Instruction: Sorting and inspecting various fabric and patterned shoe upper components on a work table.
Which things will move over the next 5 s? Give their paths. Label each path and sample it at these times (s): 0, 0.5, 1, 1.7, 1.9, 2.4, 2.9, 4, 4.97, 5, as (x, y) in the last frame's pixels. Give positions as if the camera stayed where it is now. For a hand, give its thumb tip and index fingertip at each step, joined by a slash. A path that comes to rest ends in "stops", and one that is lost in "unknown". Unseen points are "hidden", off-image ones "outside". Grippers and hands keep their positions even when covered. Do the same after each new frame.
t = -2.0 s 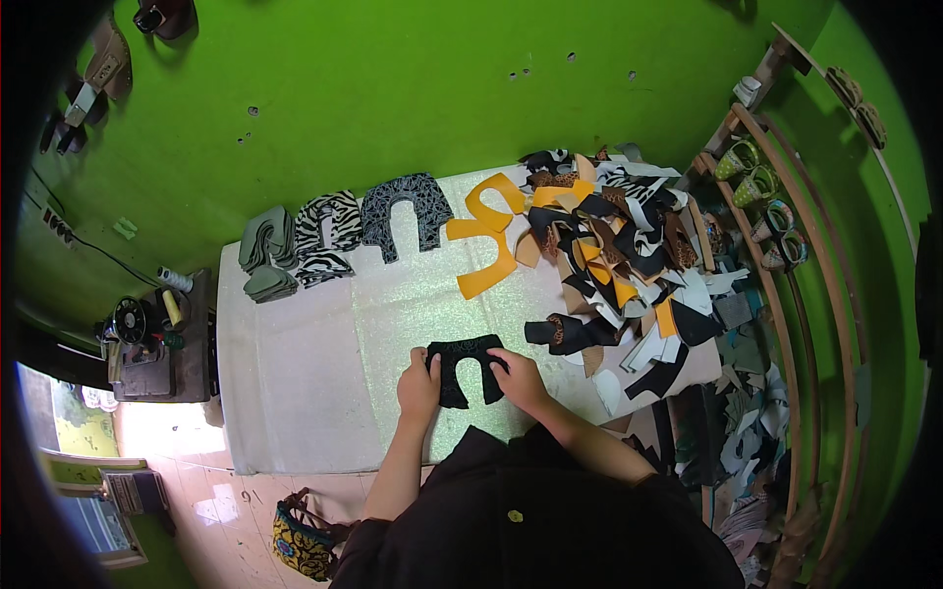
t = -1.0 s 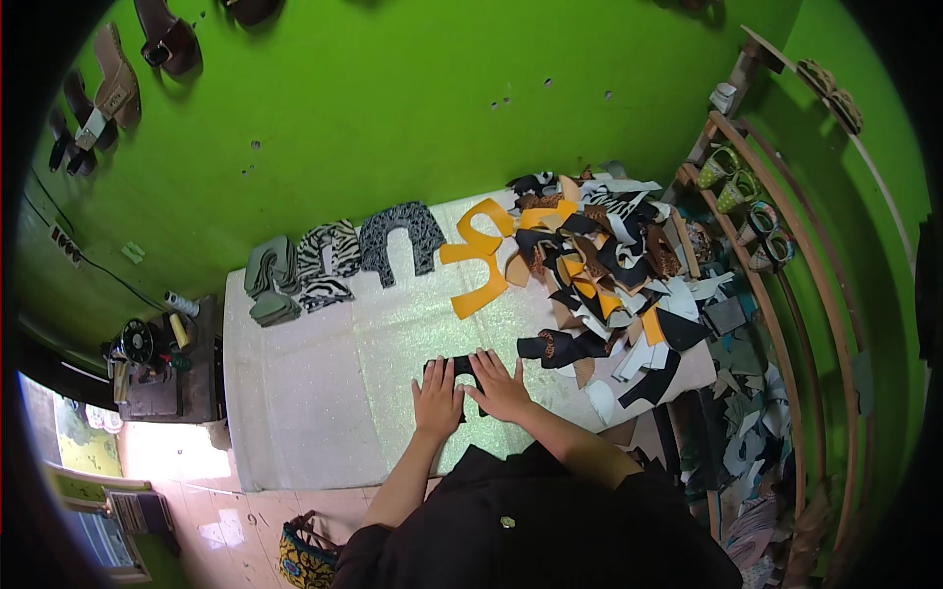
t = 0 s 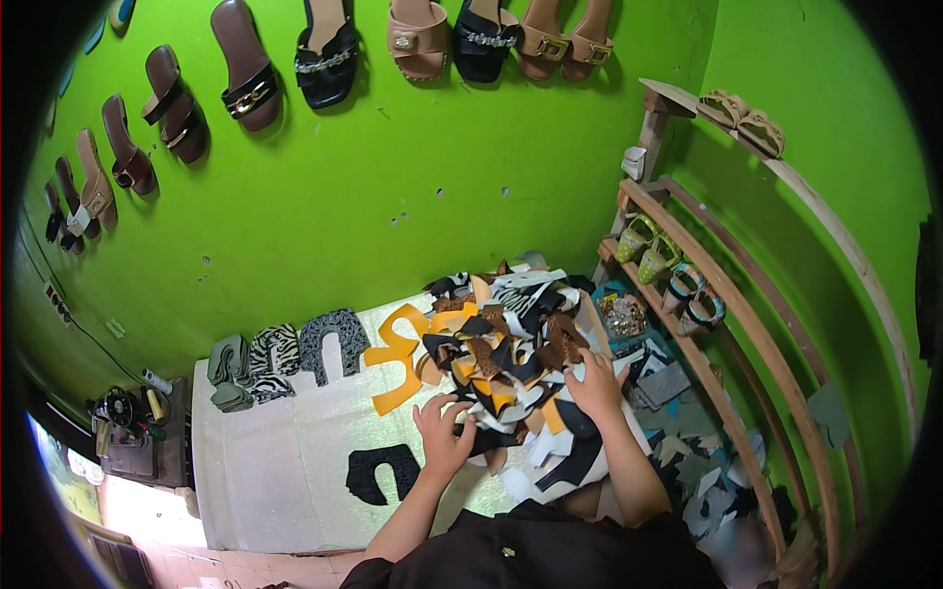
white-backed patterned piece: hidden hidden hidden hidden hidden (536, 335) (571, 296) (569, 369) stops
left hand: (472, 420)/(469, 408) (550, 360)/(546, 339) (510, 379)/(501, 371) (534, 354)/(529, 334) (502, 350)/(500, 331) (491, 362)/(498, 348) (492, 336)/(492, 319) (478, 358)/(476, 351) (464, 356)/(463, 335) (463, 356)/(459, 333)
right hand: (570, 375)/(583, 352) (531, 396)/(529, 371) (563, 342)/(567, 337) (526, 406)/(514, 380) (534, 394)/(522, 372) (532, 341)/(539, 330) (579, 292)/(579, 282) (554, 349)/(558, 342) (558, 312)/(552, 309) (563, 310)/(556, 307)

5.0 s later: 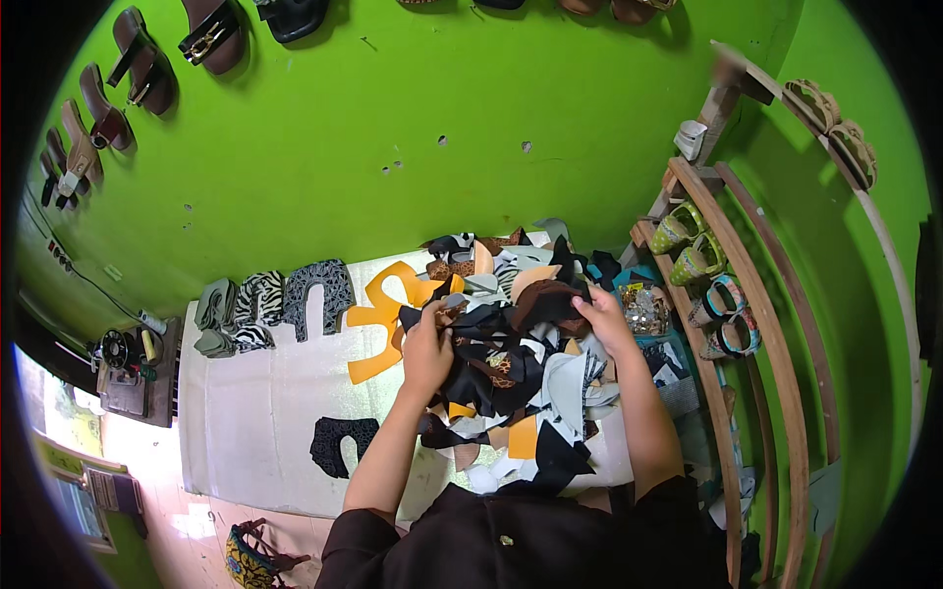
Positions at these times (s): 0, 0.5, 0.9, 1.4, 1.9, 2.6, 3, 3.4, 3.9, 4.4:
black patterned U-shaped upper: hidden hidden hidden hidden hidden hidden (533, 349) (532, 347) (574, 274) (504, 330)
dark brown curved piece: (545, 299) (523, 335) hidden hidden hidden hidden hidden hidden hidden hidden
left hand: (446, 333)/(445, 307) (444, 332)/(453, 315) (437, 325)/(432, 298) (480, 371)/(482, 351) (440, 320)/(454, 327) (523, 345)/(526, 328) (505, 360)/(504, 348) (506, 356)/(507, 343) (542, 325)/(530, 278) (461, 343)/(463, 344)
right hand: (573, 299)/(566, 293) (547, 334)/(533, 316) (532, 375)/(514, 363) (549, 354)/(529, 332) (540, 348)/(535, 319) (524, 380)/(520, 361) (555, 345)/(560, 351) (548, 340)/(560, 337) (590, 268)/(599, 240) (535, 341)/(553, 331)

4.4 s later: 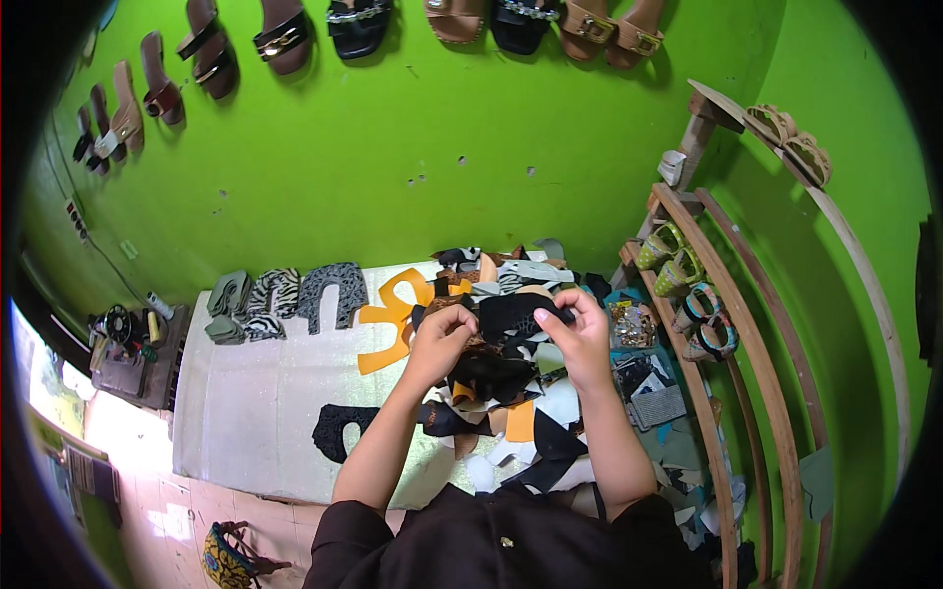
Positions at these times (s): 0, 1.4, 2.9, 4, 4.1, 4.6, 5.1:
black patterned U-shaped upper: (510, 312) (351, 416) stops
left hand: (472, 327)/(473, 329) (322, 417)/(331, 417) (312, 422)/(319, 413) (350, 439)/(349, 415) (357, 444)/(350, 416) (355, 423)/(350, 399) (476, 412)/(473, 368)
right hand: (537, 315)/(550, 309) (383, 436)/(398, 419) (364, 428)/(373, 429) (371, 446)/(370, 422) (371, 446)/(370, 419) (386, 429)/(387, 405) (520, 386)/(536, 360)

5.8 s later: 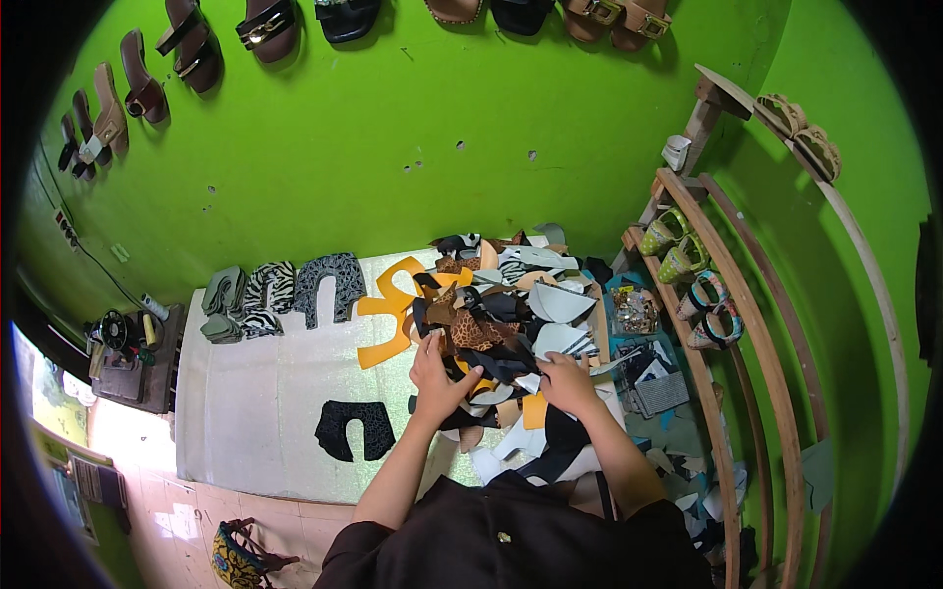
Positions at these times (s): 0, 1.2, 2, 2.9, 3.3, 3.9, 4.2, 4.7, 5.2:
black patterned U-shaped upper: hidden (563, 282) (439, 372) (386, 403) (345, 408) stops
left hand: (479, 373)/(438, 332) (490, 349)/(470, 316) (432, 374)/(415, 327) (367, 421)/(366, 429) (318, 407)/(318, 405) (333, 418)/(327, 415) (359, 428)/(350, 405) (355, 409)/(353, 393) (403, 395)/(405, 386)
right hand: (545, 380)/(539, 366) (572, 284)/(572, 272) (483, 437)/(477, 408) (419, 380)/(430, 383) (379, 408)/(385, 402) (390, 409)/(398, 397) (374, 430)/(372, 405) (401, 399)/(400, 369) (574, 381)/(597, 354)

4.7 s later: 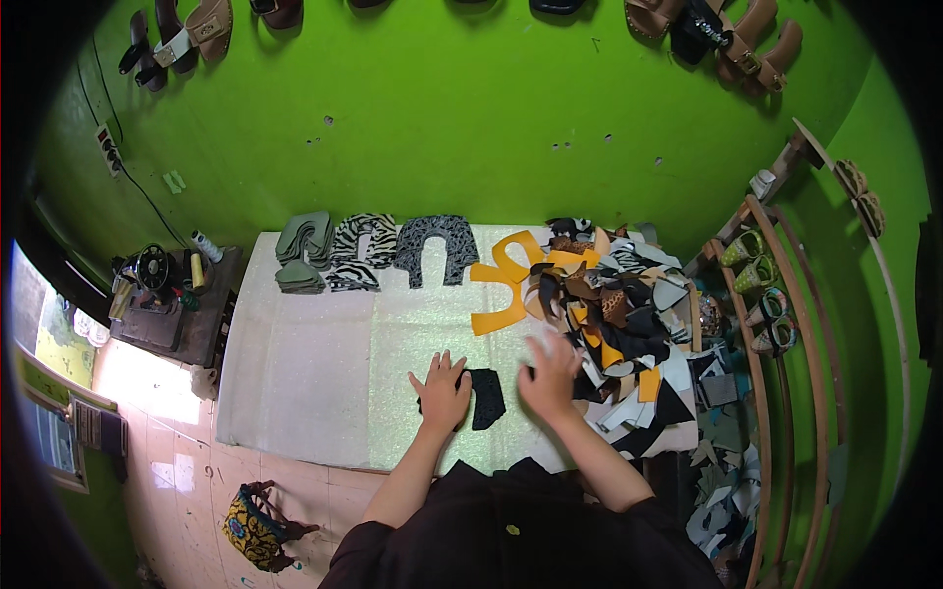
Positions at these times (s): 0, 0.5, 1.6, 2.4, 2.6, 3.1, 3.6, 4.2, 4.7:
bunch of white and yellow pieces: (642, 398) (642, 398) (683, 351) hidden hidden hidden hidden hidden hidden
left hand: (465, 376)/(461, 360) (537, 364)/(538, 355) (638, 379)/(638, 337) (641, 371)/(635, 350) (634, 364)/(629, 356) (596, 343)/(587, 320) (640, 373)/(632, 354) (620, 320)/(607, 297) (638, 341)/(636, 328)
right hand: (523, 369)/(530, 339) (668, 367)/(685, 345) (669, 327)/(673, 306) (611, 340)/(637, 288) (631, 333)/(638, 301) (656, 335)/(666, 305) (619, 331)/(642, 291) (644, 328)/(666, 302) (645, 319)/(675, 287)

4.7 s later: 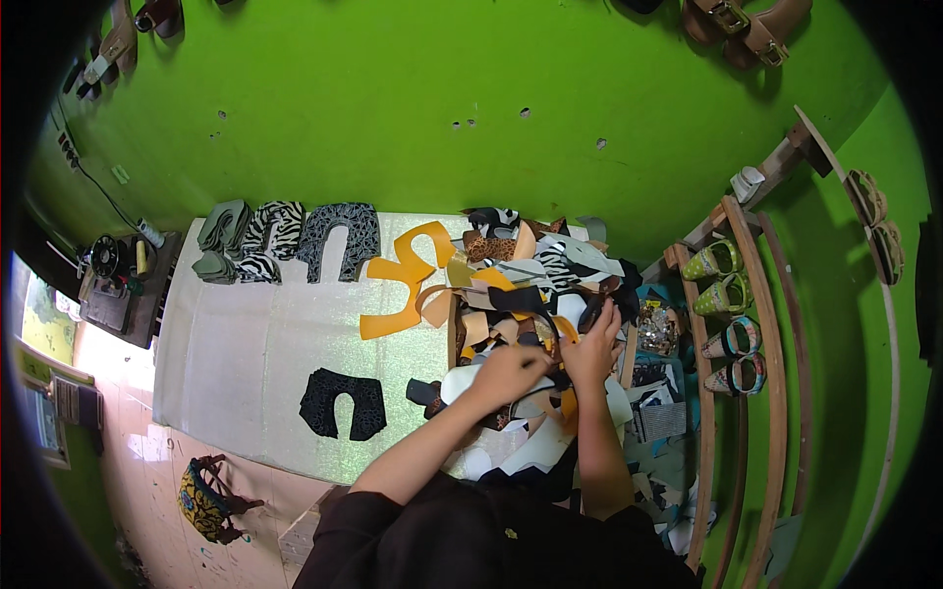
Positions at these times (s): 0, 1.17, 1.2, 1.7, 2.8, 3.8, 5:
zebra-print piece: hidden hidden hidden hidden (515, 327) (581, 347) (326, 353)
left hand: (544, 368)/(548, 350) (521, 395)/(521, 371) (520, 394)/(521, 371) (505, 406)/(506, 378) (481, 363)/(471, 357) (472, 334)/(471, 329) (239, 309)/(212, 290)
right hand: (567, 336)/(610, 301) (582, 334)/(624, 299) (580, 329)/(621, 291) (480, 341)/(476, 343) (513, 331)/(512, 319) (581, 346)/(585, 342) (346, 359)/(351, 343)

